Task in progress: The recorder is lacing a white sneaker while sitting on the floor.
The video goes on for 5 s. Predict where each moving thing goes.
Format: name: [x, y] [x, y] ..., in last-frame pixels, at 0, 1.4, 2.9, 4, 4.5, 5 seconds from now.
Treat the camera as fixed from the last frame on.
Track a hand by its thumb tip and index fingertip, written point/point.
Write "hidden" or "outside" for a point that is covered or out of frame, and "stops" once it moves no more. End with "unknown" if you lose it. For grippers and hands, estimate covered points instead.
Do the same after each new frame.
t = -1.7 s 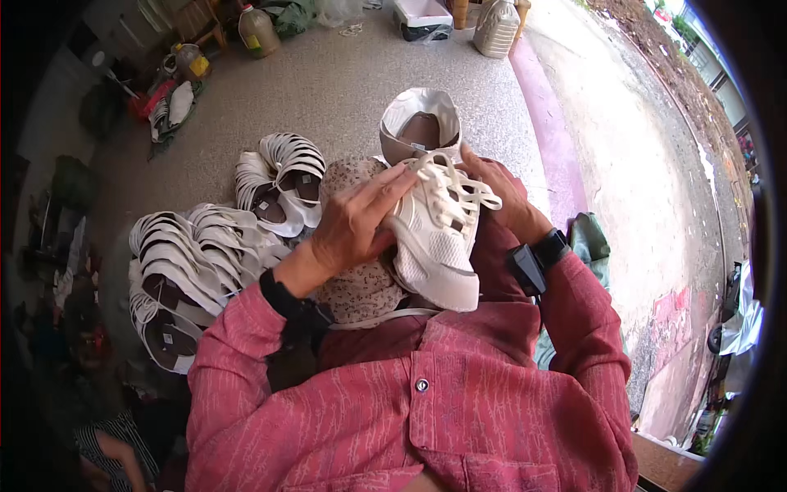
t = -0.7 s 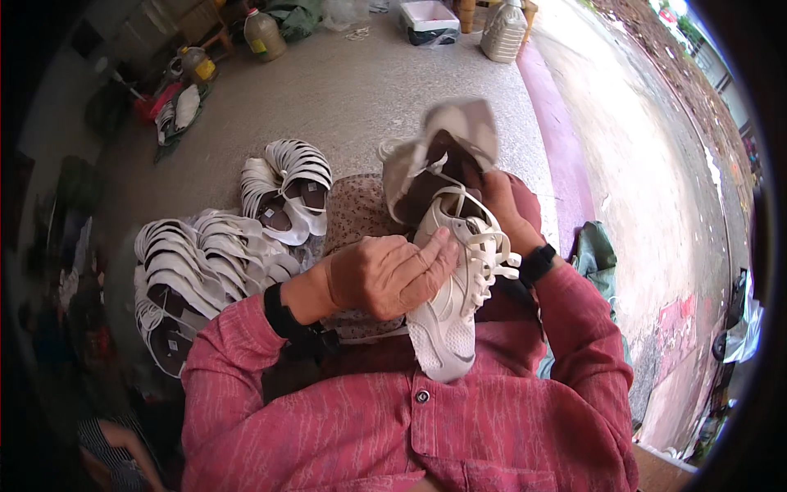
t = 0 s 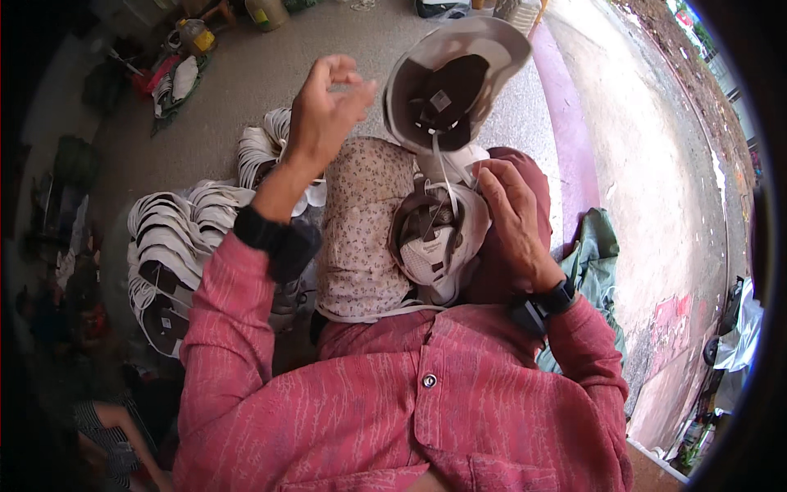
white sneaker upper with finished lacing: [453, 84] [468, 134] stops
left hand: [373, 81]/[360, 72] [461, 176]/[466, 174] [351, 164]/[345, 164] [438, 176]/[432, 163] [435, 182]/[425, 174] [437, 195]/[433, 177]
right hand: [483, 179]/[479, 165] [457, 164]/[458, 173] [446, 147]/[459, 138] [449, 168]/[443, 169] [457, 156]/[454, 151] [463, 163]/[456, 148]

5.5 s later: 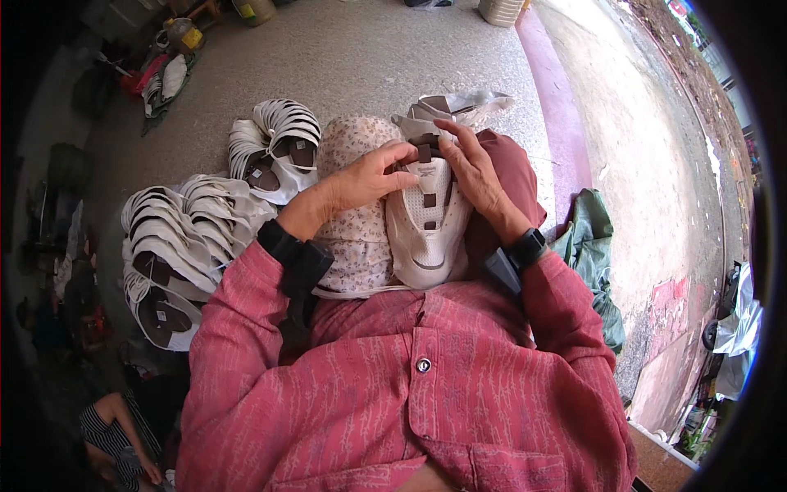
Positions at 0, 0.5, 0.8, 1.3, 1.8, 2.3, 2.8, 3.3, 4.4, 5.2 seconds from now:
flat white shoelace: hidden hidden hidden hidden [414, 289] [419, 286] [421, 284] [491, 214] [447, 267] [457, 197]
left hand: [417, 181]/[422, 156] [434, 188]/[434, 172] [435, 187]/[444, 165] [426, 145]/[430, 128] [389, 271]/[387, 254] [358, 278]/[356, 278] [402, 276]/[410, 268] [447, 250]/[450, 249] [306, 170]/[322, 134] [189, 181]/[195, 192]
right hand: [443, 140]/[438, 124] [456, 156]/[452, 137] [471, 185]/[475, 159] [458, 171]/[458, 158] [475, 305]/[471, 299] [488, 296]/[484, 292] [460, 289]/[467, 289] [570, 204]/[563, 210] [604, 215]/[587, 226] [685, 242]/[682, 232]

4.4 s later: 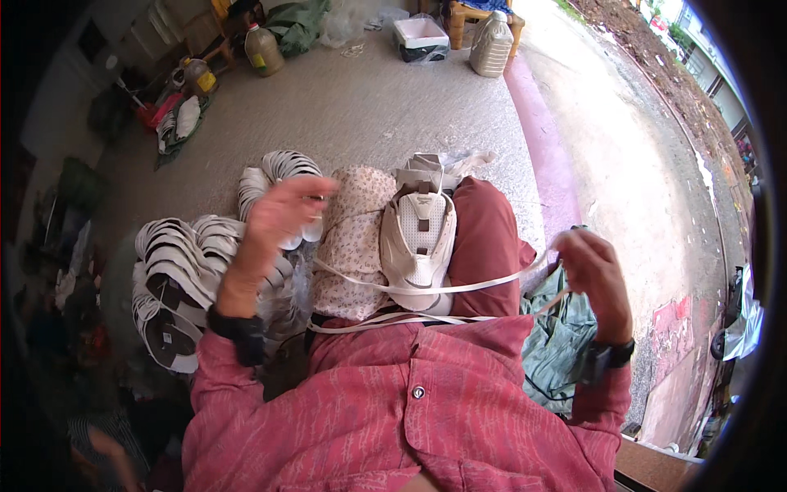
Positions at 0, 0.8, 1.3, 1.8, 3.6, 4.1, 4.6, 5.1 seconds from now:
flat white shoelace: [430, 290] [438, 232] [449, 269] [419, 264] stops
left hand: [313, 207]/[326, 180] [207, 214]/[213, 225] [351, 231]/[357, 230] [416, 256]/[414, 247] [411, 262]/[415, 249] [413, 261]/[411, 244] [412, 257]/[409, 247] [411, 255]/[406, 245]
right hand: [575, 236]/[560, 249] [668, 252]/[664, 242] [632, 235]/[633, 224] [443, 264]/[442, 256] [428, 267]/[428, 264] [438, 256]/[435, 250] [436, 260]/[435, 253] [428, 258]/[428, 250]

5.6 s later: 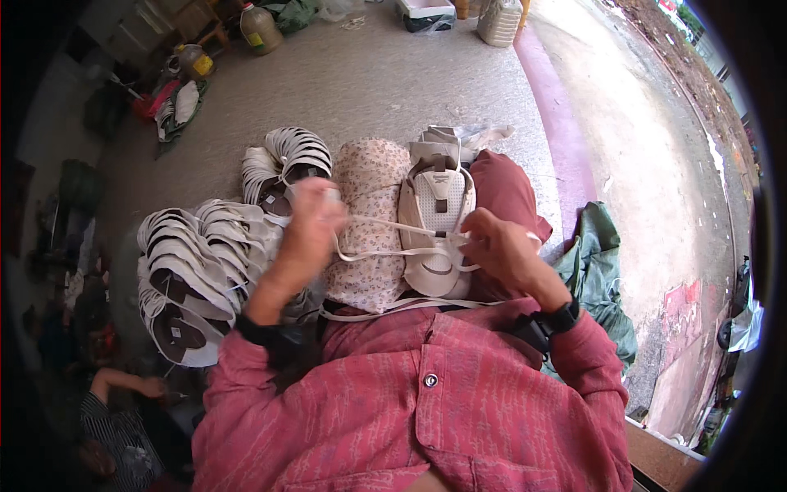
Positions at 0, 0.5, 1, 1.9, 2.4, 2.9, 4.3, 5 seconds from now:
flat white shoelace: [412, 250] [439, 252] [487, 258] [437, 232] [439, 232] stops
left hand: [342, 217]/[336, 211] [390, 230]/[381, 226] [423, 242]/[412, 240] [203, 232]/[209, 218] [148, 259]/[149, 246] [140, 248]/[137, 234] [444, 225]/[449, 218] [441, 207]/[445, 202]
right hand: [467, 247]/[470, 229] [492, 274]/[496, 271] [651, 265]/[644, 257] [656, 282]/[652, 269] [649, 300]/[649, 293] [667, 298]/[666, 292] [466, 240]/[463, 216] [466, 236]/[467, 222]

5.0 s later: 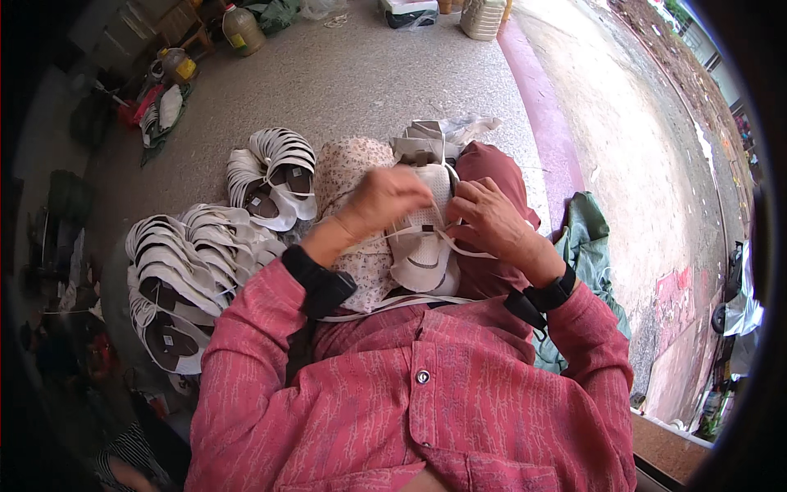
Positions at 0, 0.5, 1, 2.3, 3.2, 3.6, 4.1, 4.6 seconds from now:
flat white shoelace: [430, 229] [402, 224] [423, 228] [415, 232] [419, 229] [417, 229] [399, 239] [405, 237]
left hand: [426, 203]/[430, 197] [338, 194]/[340, 172] [355, 214]/[367, 208] [406, 230]/[399, 234] [409, 227]/[402, 230] [412, 233]/[409, 208] [395, 231]/[403, 216] [402, 231]/[398, 223]
right hand: [452, 231]/[453, 216] [435, 235]/[427, 217] [511, 181]/[496, 191] [427, 233]/[424, 232] [424, 232]/[422, 234] [434, 223]/[433, 215] [413, 223]/[406, 226] [420, 221]/[416, 223]

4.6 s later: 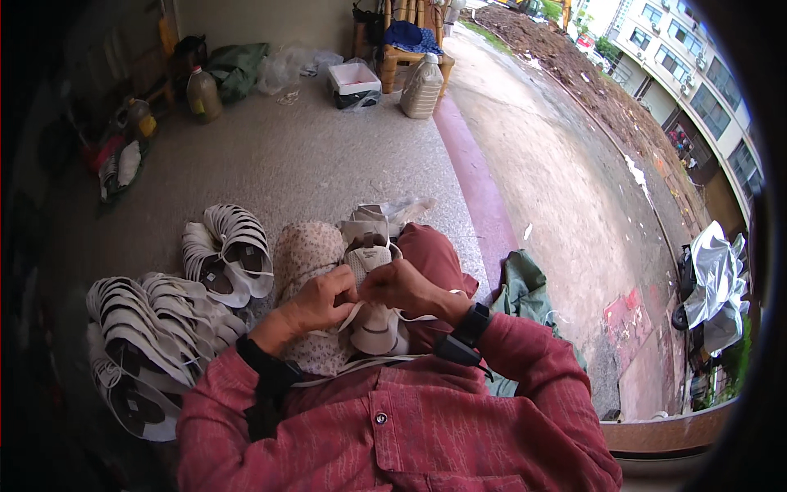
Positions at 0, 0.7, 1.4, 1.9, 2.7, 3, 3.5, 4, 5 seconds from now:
flat white shoelace: [357, 309] [392, 291] [388, 285] [391, 292] [425, 252] [421, 247] [405, 254] [386, 290] [383, 292]
left hand: [354, 304]/[350, 297] [376, 243]/[390, 249] [378, 249]/[390, 258] [382, 258]/[388, 258] [384, 362]/[396, 330] [378, 358]/[389, 329] [366, 284]/[367, 276] [330, 240]/[332, 236] [379, 280]/[379, 272]
right hand: [369, 294]/[365, 296] [393, 230]/[391, 228] [390, 237]/[387, 222] [383, 242]/[377, 248] [620, 190]/[618, 189] [636, 162]/[633, 162] [671, 160]/[667, 160] [668, 154]/[660, 134] [401, 293]/[400, 293]

